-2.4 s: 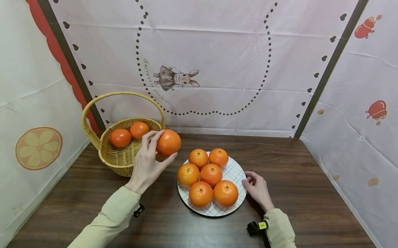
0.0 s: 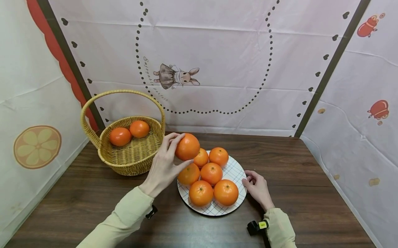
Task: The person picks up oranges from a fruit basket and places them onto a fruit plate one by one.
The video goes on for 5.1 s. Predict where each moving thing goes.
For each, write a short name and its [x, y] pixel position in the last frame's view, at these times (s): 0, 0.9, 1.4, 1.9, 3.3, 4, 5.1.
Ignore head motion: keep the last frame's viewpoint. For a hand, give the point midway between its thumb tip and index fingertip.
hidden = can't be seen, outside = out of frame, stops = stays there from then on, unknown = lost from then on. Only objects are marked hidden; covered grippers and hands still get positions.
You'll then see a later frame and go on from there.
orange: [187, 147] [223, 159] [233, 165] [235, 167] [239, 173] [238, 175] [236, 172]
left hand: [182, 148] [216, 159] [228, 164] [230, 166] [231, 168] [235, 173] [234, 176]

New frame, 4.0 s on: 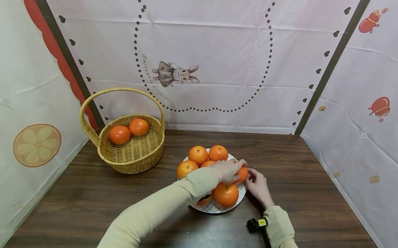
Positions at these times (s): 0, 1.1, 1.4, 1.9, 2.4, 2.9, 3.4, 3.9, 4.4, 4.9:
left hand: [235, 171] [234, 174] [231, 172] [230, 169] [216, 154] [165, 123] [141, 123] [142, 125] [143, 129] [146, 130]

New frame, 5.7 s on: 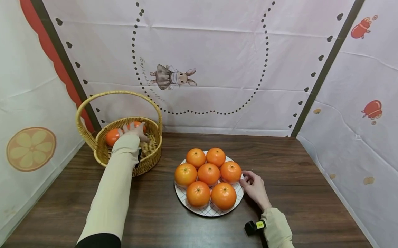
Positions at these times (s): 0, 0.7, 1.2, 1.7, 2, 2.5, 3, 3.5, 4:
orange: [137, 130] [137, 130] [141, 136] [145, 139] [148, 133] [163, 132] [173, 138] [181, 140] [200, 147]
left hand: [140, 131] [138, 129] [137, 133] [141, 136] [144, 129] [158, 127] [168, 134] [176, 134] [195, 145]

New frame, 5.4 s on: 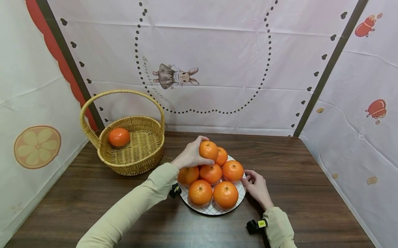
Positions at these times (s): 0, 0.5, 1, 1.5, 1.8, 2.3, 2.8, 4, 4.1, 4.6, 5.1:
left hand: [203, 150] [204, 149] [205, 150] [204, 149] [204, 149] [199, 147] [169, 130] [122, 136] [122, 136] stops

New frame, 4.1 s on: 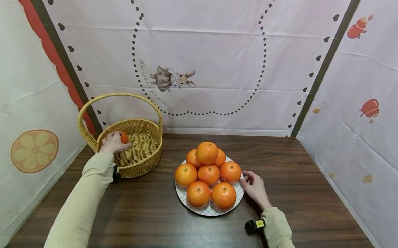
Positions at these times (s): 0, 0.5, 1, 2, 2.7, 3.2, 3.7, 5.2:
orange: [118, 139] [119, 139] [119, 139] [121, 141] [123, 142] [125, 142] [127, 145] [177, 149]
left hand: [120, 139] [117, 139] [117, 140] [115, 140] [116, 141] [118, 143] [121, 146] [173, 149]

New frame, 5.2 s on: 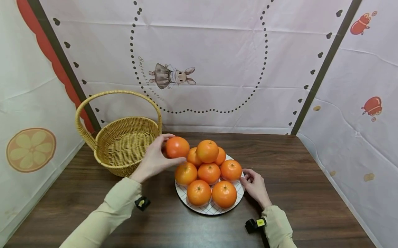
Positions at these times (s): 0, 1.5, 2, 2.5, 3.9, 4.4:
orange: [177, 148] [211, 175] stops
left hand: [172, 148] [204, 175] stops

